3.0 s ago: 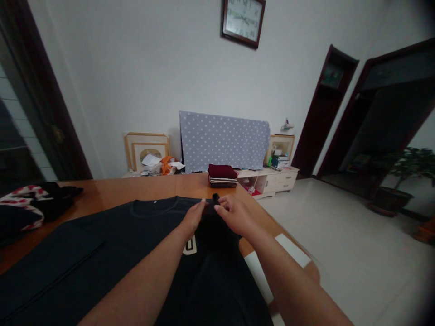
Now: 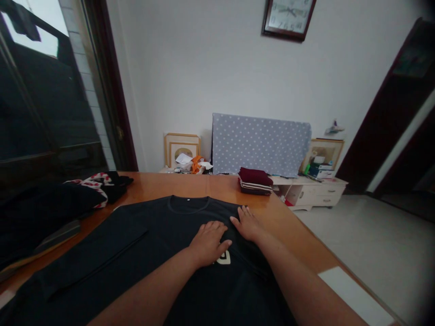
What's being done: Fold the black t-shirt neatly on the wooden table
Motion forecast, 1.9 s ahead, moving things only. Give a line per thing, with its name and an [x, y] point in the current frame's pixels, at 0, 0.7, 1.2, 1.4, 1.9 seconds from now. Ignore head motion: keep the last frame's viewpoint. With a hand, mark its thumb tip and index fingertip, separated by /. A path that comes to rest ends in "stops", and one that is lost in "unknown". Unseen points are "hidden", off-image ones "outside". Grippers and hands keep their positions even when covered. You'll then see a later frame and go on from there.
black t-shirt: [167, 258] [156, 271] [159, 312] [154, 323] outside
left hand: [230, 243]/[230, 231] [226, 247]/[224, 233] [158, 281]/[165, 263] [120, 286]/[130, 268] [22, 311]/[37, 290]
right hand: [232, 217]/[239, 208] [237, 233]/[245, 222] [243, 267]/[251, 247] [251, 270]/[255, 253] [303, 313]/[297, 293]

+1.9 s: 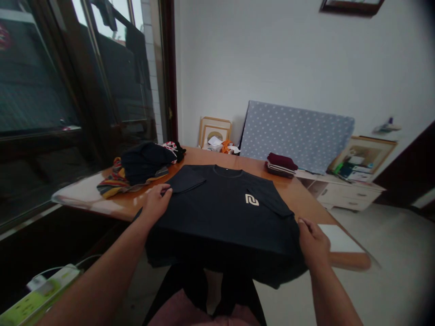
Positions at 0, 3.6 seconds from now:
black t-shirt: [221, 219] [219, 206]
left hand: [171, 190]/[170, 186] [189, 169]/[191, 168]

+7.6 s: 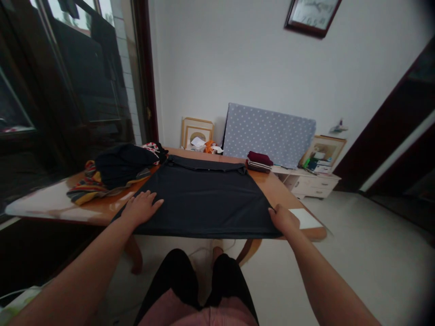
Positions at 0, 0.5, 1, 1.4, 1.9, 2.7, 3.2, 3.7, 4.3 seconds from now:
black t-shirt: [205, 197] [204, 198] [206, 201] [205, 205] [206, 205] [204, 205] [207, 202] [200, 198] [200, 197]
left hand: [161, 202]/[155, 194] [179, 214]/[180, 208] [196, 239]/[199, 225] [194, 238]/[199, 231] [115, 224]/[109, 217] [101, 224]/[101, 217] [131, 217]/[124, 210] [174, 211]/[164, 202] [174, 210]/[164, 201]
right hand: [271, 208]/[276, 214] [254, 223]/[253, 218] [248, 237]/[244, 231] [247, 237]/[245, 235] [241, 225]/[240, 218] [240, 224]/[240, 221] [241, 225]/[240, 222] [212, 221]/[215, 212] [284, 224]/[284, 220]

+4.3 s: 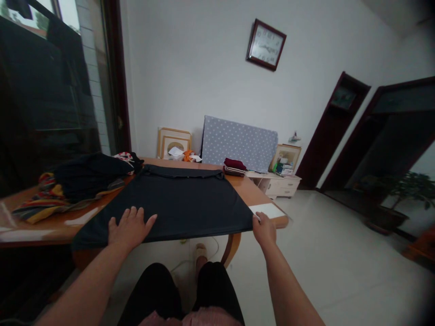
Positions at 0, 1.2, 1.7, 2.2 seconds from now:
black t-shirt: [180, 201] [185, 205] [188, 208] [187, 205]
left hand: [154, 217]/[142, 210] [168, 217]/[162, 210] [132, 220]/[115, 214] [133, 212]/[119, 213]
right hand: [256, 216]/[257, 214] [242, 218]/[245, 214] [245, 226]/[240, 220] [238, 211]/[240, 209]

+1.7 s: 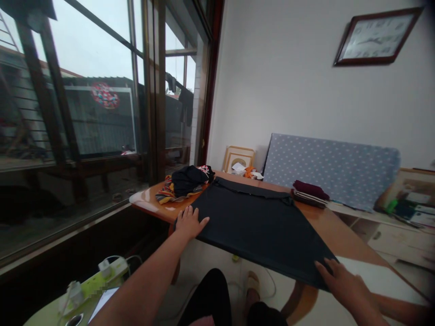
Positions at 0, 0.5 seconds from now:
right hand: [327, 278]/[318, 265] [317, 252]/[320, 250]

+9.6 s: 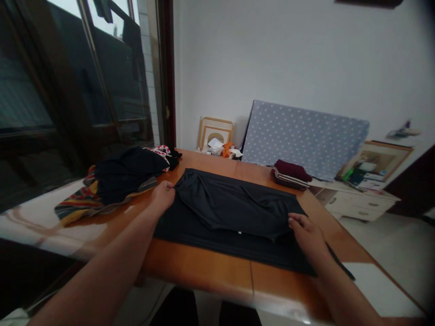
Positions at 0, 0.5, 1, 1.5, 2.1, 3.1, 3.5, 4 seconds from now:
left hand: [175, 191]/[174, 189] [162, 201]/[166, 198] [164, 204]/[169, 204] [163, 204]/[168, 203] [169, 202]/[170, 199] [185, 170]/[189, 177] [194, 167]/[196, 174] unknown

